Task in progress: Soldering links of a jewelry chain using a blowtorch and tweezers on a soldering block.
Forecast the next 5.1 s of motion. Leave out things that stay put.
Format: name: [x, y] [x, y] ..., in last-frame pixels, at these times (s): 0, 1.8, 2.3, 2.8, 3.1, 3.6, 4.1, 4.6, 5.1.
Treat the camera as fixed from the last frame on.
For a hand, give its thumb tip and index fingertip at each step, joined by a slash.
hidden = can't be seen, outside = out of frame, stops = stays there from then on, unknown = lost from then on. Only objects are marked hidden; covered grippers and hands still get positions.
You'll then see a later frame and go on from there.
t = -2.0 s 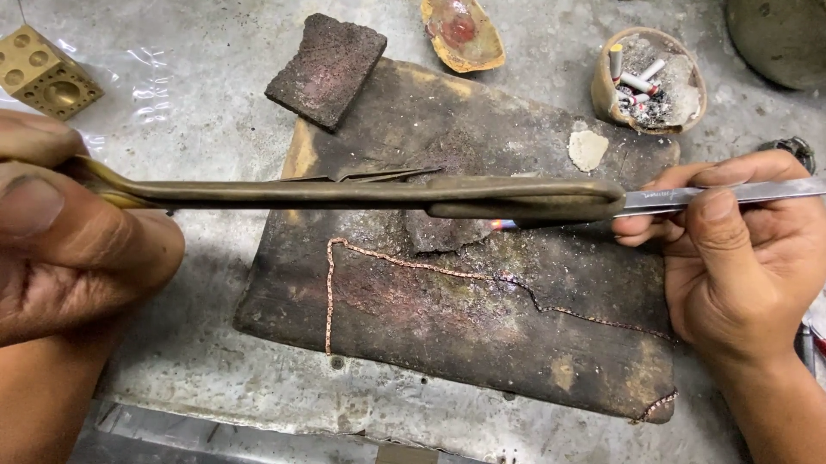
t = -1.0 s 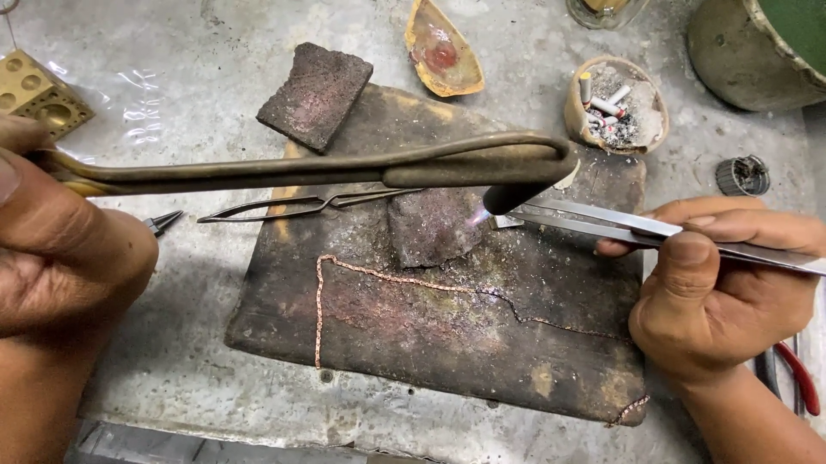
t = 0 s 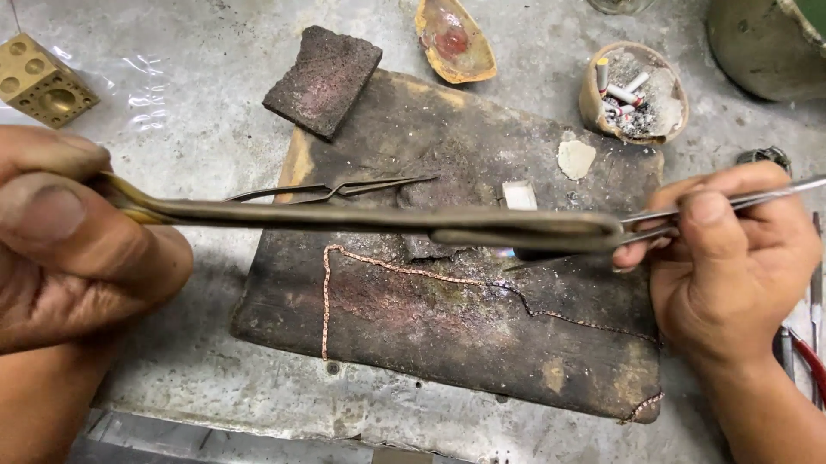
brass blowtorch: [355, 219] [373, 251] [372, 250] [371, 251] [369, 245] [371, 251] [371, 248] [358, 183] [364, 238]
long steel tweezers: [678, 219] [648, 225] [648, 225] [649, 223] [649, 223] [648, 224] [650, 223] [667, 215] [668, 228]
left hand: [42, 173]/[63, 193] [98, 212]/[114, 218] [95, 201]/[104, 207] [95, 197]/[103, 198] [102, 198]/[114, 190] [97, 193]/[114, 192] [91, 209]/[116, 208] [65, 133]/[117, 131] [145, 193]/[127, 157]
right hand: [701, 194]/[706, 205] [676, 197]/[687, 199] [678, 197]/[685, 200] [675, 197]/[683, 202] [679, 197]/[683, 200] [678, 199]/[683, 205] [679, 198]/[680, 202] [766, 192]/[745, 183] [713, 214]/[724, 195]

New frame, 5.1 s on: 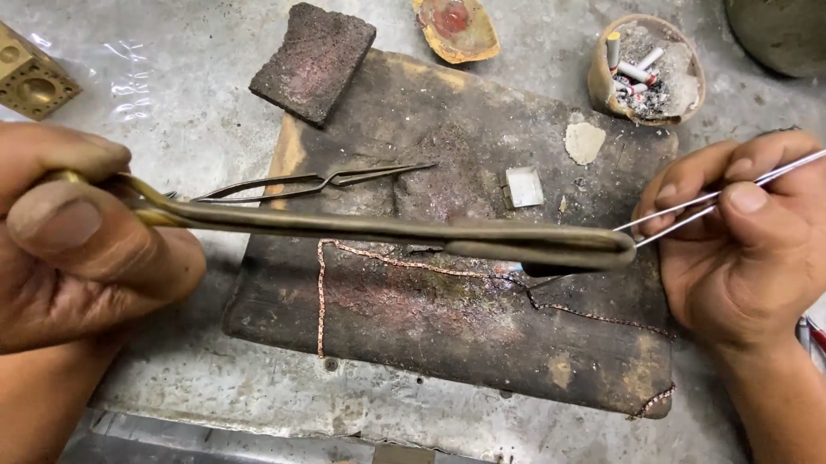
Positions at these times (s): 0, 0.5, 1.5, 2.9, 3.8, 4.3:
brass blowtorch: [359, 228] [364, 242] [364, 248] [362, 244] [360, 239] [358, 234]
left hand: [122, 183]/[102, 146] [82, 186]/[112, 167] [132, 200]/[75, 197] [102, 202]/[105, 177] [92, 187]/[110, 172] [99, 177]/[109, 165]

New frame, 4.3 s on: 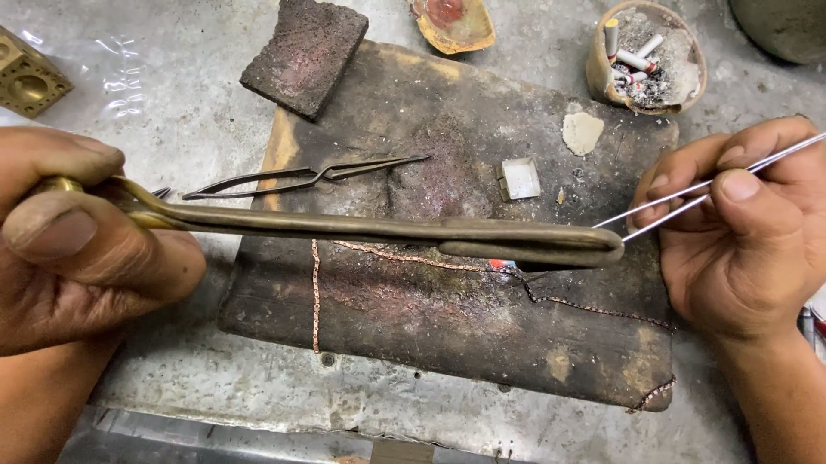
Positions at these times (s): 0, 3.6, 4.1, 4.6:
brass blowtorch: [351, 228] hidden hidden [312, 131]
long steel tweezers: [678, 202] [667, 189] [669, 189] [675, 201]
right hand: [727, 181]/[739, 163] [742, 185]/[764, 159] [741, 185]/[762, 158] [750, 180]/[759, 165]

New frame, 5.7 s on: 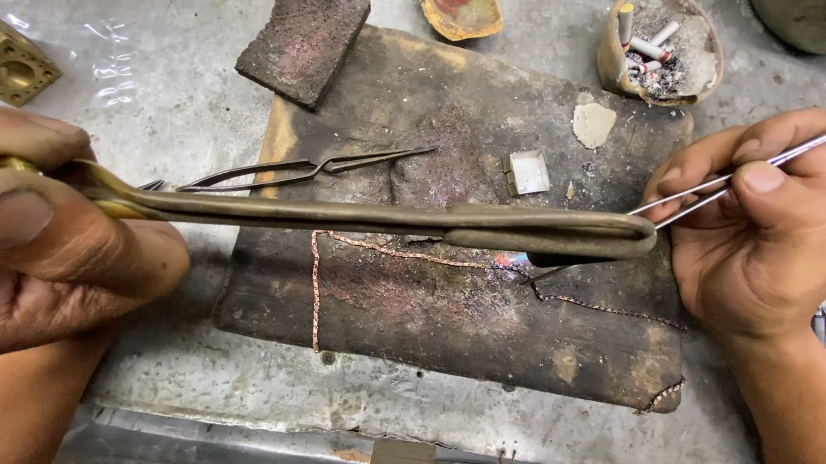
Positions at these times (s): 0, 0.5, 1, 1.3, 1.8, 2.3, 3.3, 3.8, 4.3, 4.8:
brass blowtorch: [351, 218] [353, 221] [355, 224] [356, 223] [353, 217] [354, 218] [355, 215] [357, 210] [321, 130] [293, 95]
long steel tweezers: [684, 202] [684, 202] [685, 201] [688, 200] [691, 199] [692, 199] [691, 197] [692, 197] [712, 170] [747, 220]
right hand: [749, 174]/[754, 153] [747, 173]/[754, 156] [747, 175]/[752, 156] [749, 174]/[753, 155] [745, 174]/[754, 155] [745, 176]/[758, 155] [748, 176]/[757, 153] [747, 176]/[756, 152] [789, 148]/[816, 139] [791, 205]/outside

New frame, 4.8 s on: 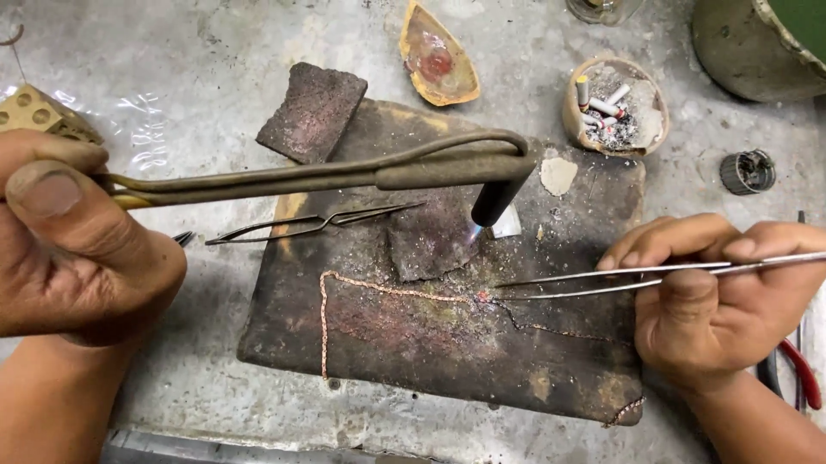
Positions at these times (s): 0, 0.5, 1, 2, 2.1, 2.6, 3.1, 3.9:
brass blowtorch: [307, 179] [314, 190] [354, 277] stops
long steel tweezers: [661, 276] [651, 282] [648, 256] [639, 240] stops
left hand: [35, 173]/[90, 163] [57, 184]/[101, 193] [117, 255]/[132, 219] [171, 265]/[145, 230] [169, 265]/[146, 231] [166, 264]/[148, 229] [173, 263]/[148, 230] [170, 258]/[157, 225]
right hand: [688, 267]/[742, 265] [693, 278]/[732, 266] [700, 238]/[719, 226] [699, 214]/[705, 206] stops

